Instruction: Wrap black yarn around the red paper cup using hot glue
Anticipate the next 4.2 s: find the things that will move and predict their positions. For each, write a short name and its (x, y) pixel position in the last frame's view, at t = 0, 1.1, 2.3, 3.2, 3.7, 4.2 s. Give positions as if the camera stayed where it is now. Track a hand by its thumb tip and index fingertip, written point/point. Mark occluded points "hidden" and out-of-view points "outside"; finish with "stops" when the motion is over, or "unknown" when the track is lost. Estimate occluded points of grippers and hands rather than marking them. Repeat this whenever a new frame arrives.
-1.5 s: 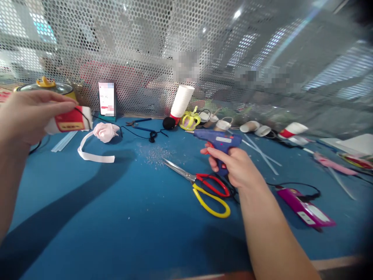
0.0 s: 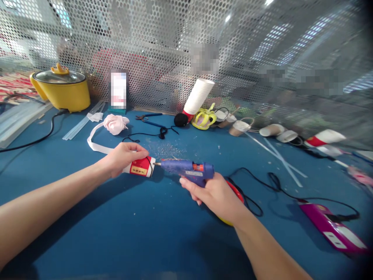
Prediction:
red and white paper cup: (140, 166) (140, 165) (143, 163) (146, 159) stops
blue hot glue gun: (191, 170) (195, 167) (196, 162) (201, 160) (202, 145) (190, 147)
left hand: (152, 152)/(147, 155) (150, 148)/(146, 152) (154, 148)/(149, 151) (153, 149)/(151, 150) (151, 146)/(148, 146) (154, 149)/(152, 147)
right hand: (180, 179)/(186, 187) (184, 177)/(186, 189) (187, 173)/(188, 185) (192, 167)/(191, 178) (198, 146)/(203, 156) (192, 145)/(196, 149)

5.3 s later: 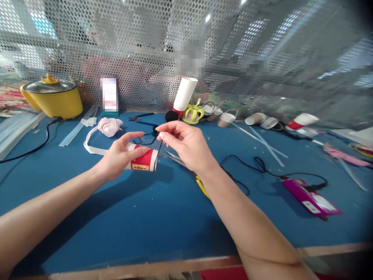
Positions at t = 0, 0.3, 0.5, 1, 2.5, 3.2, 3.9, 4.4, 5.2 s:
left hand: (150, 147)/(145, 134) (152, 148)/(146, 136) (152, 148)/(147, 136) (152, 147)/(147, 136) (150, 144)/(146, 133) (145, 140)/(143, 133) (148, 143)/(145, 136) (145, 140)/(143, 137) (151, 146)/(149, 139)
right hand: (159, 134)/(157, 131) (157, 135)/(154, 133) (157, 136)/(154, 133) (159, 135)/(156, 134) (153, 142)/(150, 141) (153, 141)/(151, 140) (154, 140)/(152, 137) (153, 142)/(153, 140) (158, 135)/(150, 139)

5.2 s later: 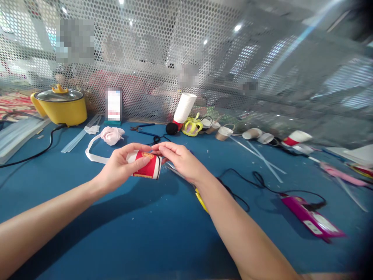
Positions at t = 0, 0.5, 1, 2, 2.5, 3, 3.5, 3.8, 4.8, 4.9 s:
red and white paper cup: (146, 166) (147, 171) (143, 170) (139, 173) (140, 170) stops
blue hot glue gun: (192, 159) (192, 159) (192, 159) (191, 163) (186, 172) (186, 175) (188, 175) (188, 175) (193, 172) (193, 173)
black yarn strand: (159, 164) (156, 165) (153, 168) (149, 170) (148, 167) (148, 167) (149, 167) stops
left hand: (152, 157)/(150, 151) (152, 160)/(154, 155) (149, 154)/(147, 158) stops
right hand: (159, 147)/(151, 150) (160, 142)/(146, 144) (194, 138)/(191, 139) (183, 173)/(179, 170) (176, 182)/(179, 189) (177, 185)/(181, 192) (178, 184)/(183, 193) (178, 185)/(185, 193) (183, 182)/(188, 192) (183, 182)/(189, 193)

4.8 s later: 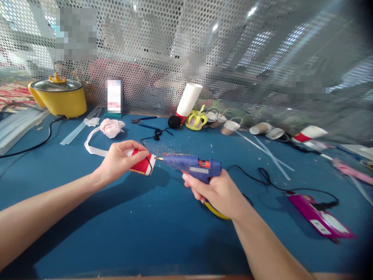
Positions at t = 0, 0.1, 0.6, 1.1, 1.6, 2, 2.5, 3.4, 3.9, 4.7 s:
right hand: (184, 176)/(189, 187) (184, 177)/(190, 189) (185, 177)/(195, 192) (183, 174)/(186, 187) (183, 175)/(183, 186) (183, 176)/(183, 188) (185, 172)/(185, 187) (186, 172)/(185, 182) stops

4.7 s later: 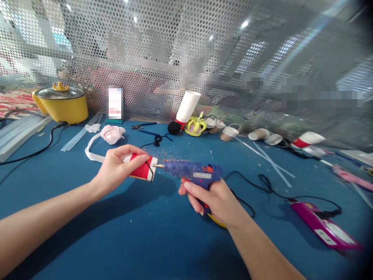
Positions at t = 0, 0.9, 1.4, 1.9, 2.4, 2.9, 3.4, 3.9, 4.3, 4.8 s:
red and white paper cup: (141, 168) (142, 167) (137, 160) (141, 167) (144, 170) (143, 171) (144, 171) (144, 170) (143, 169) (140, 164)
blue hot glue gun: (196, 173) (202, 164) (231, 118) (200, 166) stops
black yarn strand: (150, 169) (150, 170) (146, 164) (149, 168) (154, 171) (159, 167) (160, 169) (159, 171) (159, 170) (154, 166)
left hand: (149, 155)/(145, 158) (147, 157)/(146, 158) (142, 149)/(141, 150) (143, 151)/(145, 155) (143, 157)/(148, 153) (143, 153)/(147, 152) (143, 154)/(147, 154) (142, 153)/(146, 154) (141, 154)/(146, 152) (137, 146)/(141, 144)
right hand: (183, 181)/(182, 190) (186, 171)/(183, 174) (215, 124)/(219, 132) (178, 147)/(180, 151) (147, 157)/(152, 161) (158, 151)/(159, 149) (159, 152)/(158, 151) (156, 155)/(156, 154) (155, 155)/(156, 154) (160, 153)/(153, 152)

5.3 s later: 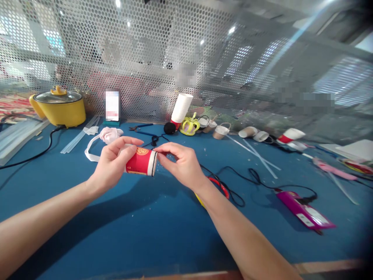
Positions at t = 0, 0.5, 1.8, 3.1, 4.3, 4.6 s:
red and white paper cup: (140, 161) (141, 163) (148, 170) (143, 161) stops
blue hot glue gun: (194, 160) (194, 160) hidden (194, 168) (193, 169) (194, 166)
black yarn strand: (154, 162) (156, 162) (159, 168) (150, 160) stops
left hand: (136, 145)/(140, 145) (141, 146)/(143, 143) (152, 165)/(156, 160) (144, 151)/(146, 152) stops
right hand: (158, 154)/(153, 153) (157, 155)/(151, 156) (158, 140)/(145, 141) (181, 177)/(182, 185) (182, 178)/(187, 187) (183, 176)/(189, 187)

